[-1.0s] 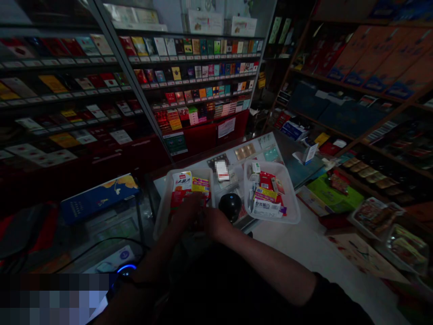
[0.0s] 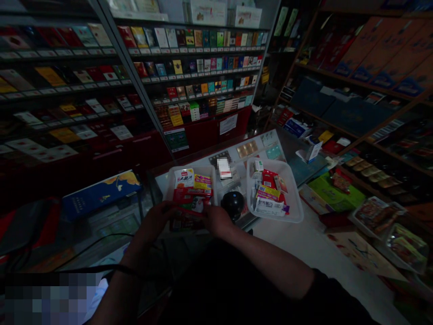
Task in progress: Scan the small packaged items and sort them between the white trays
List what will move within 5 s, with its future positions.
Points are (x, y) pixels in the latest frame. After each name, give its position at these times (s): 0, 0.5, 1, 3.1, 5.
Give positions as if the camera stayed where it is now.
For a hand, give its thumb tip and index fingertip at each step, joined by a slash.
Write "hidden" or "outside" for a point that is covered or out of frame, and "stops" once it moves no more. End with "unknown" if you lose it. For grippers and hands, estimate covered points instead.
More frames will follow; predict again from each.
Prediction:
long red snack stick: (189, 213) (191, 209) (206, 197) (247, 184) hidden
left hand: (179, 209)/(179, 207) (175, 209)/(173, 210) (189, 203)/(189, 203) (232, 184)/(233, 185) (201, 214)/(202, 216)
right hand: (205, 219)/(204, 216) (208, 213)/(206, 216) (226, 194)/(225, 197) (266, 183)/(263, 185) (273, 213)/(270, 211)

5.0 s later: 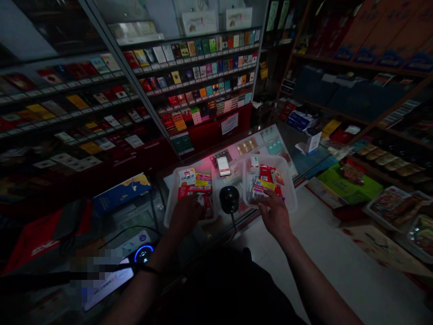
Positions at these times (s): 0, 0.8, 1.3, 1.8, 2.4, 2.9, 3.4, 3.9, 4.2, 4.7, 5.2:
thin red printed snack stick: hidden (186, 190) (190, 189) (188, 190) (185, 192) (191, 188) (206, 182) (217, 179) (219, 180) stops
left hand: (198, 206)/(199, 208) (181, 200)/(184, 197) (187, 189)/(187, 186) (182, 193)/(184, 196) (173, 194)/(175, 195) (175, 190)/(178, 190) (189, 184)/(192, 185) (200, 178)/(202, 181) (204, 178)/(205, 181) stops
right hand: (260, 203)/(258, 201) (198, 202)/(199, 195) (200, 195)/(202, 190) (201, 191)/(201, 189) (203, 190)/(205, 187) (209, 181)/(208, 183) (224, 177)/(222, 179) (233, 177)/(232, 179) (236, 178)/(234, 181) stops

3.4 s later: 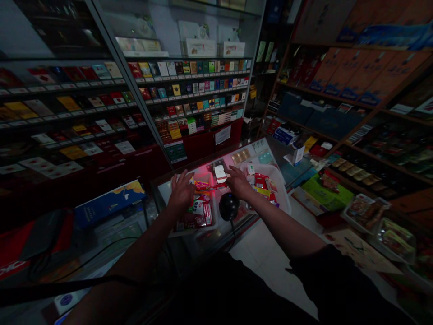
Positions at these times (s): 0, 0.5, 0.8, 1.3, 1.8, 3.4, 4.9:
thin red printed snack stick: (211, 188) (220, 185) (221, 186) (220, 188) (220, 189) (253, 189) (263, 199)
left hand: (194, 189)/(195, 191) (204, 184)/(205, 187) (207, 184)/(208, 187) (206, 185)/(207, 187) (207, 186)/(207, 188) (240, 184)/(241, 187) (229, 205)/(230, 201)
right hand: (228, 183)/(225, 186) (235, 183)/(233, 185) (237, 185)/(235, 187) stops

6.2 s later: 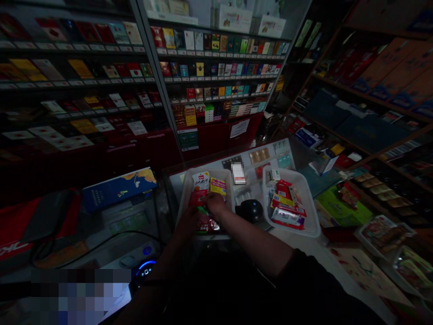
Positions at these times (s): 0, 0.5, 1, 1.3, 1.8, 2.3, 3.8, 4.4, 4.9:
red and white snack pouch: hidden (202, 188) (210, 187) (225, 179) (243, 175) (243, 178) (265, 180) (298, 197) (298, 202)

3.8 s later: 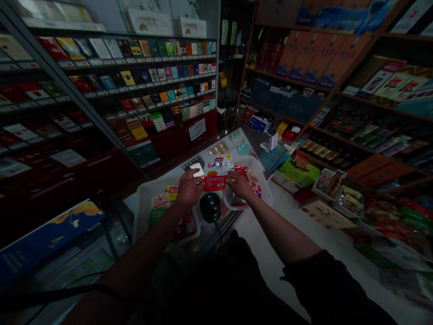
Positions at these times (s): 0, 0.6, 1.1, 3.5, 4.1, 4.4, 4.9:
red and white snack pouch: (217, 172) (250, 178) (253, 182) stops
green and white snack packet: (160, 216) (160, 216) (160, 216) (163, 216) (171, 207) (175, 200) (188, 188)
left hand: (204, 182)/(204, 184) (250, 185)/(249, 189) (251, 189)/(250, 191) (160, 218)/(162, 220) (174, 222)/(176, 222) (166, 215)/(167, 214) (169, 195)/(171, 198)
right hand: (226, 179)/(226, 184) (264, 181)/(263, 186) (274, 188)/(269, 188) (171, 213)/(170, 217) (170, 189)/(172, 195) (187, 185)/(189, 188) (205, 181)/(205, 184)

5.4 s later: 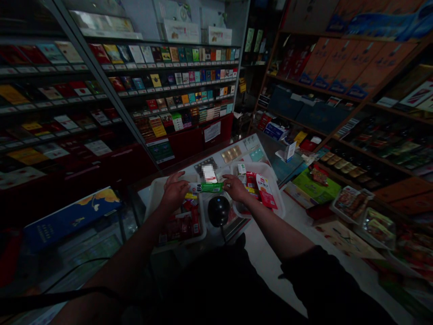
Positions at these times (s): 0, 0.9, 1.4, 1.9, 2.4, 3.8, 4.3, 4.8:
green and white snack packet: (206, 188) (209, 187) (231, 185) (241, 196) (238, 190) stops
yellow and pink snack packet: (187, 189) (187, 189) (187, 189) (187, 189) (187, 189) (179, 191) (178, 190) (173, 192)
left hand: (188, 186)/(190, 188) (192, 184)/(193, 186) (216, 178)/(217, 179) (238, 177)/(239, 178) (232, 181)/(233, 180) (178, 198)/(180, 197) (180, 195)/(181, 198) unknown
right hand: (223, 187)/(222, 188) (227, 188)/(225, 189) (248, 191)/(246, 192) (251, 210)/(251, 210) (252, 208)/(251, 209) (184, 200)/(182, 189) (181, 198)/(179, 188) (181, 195)/(184, 191)

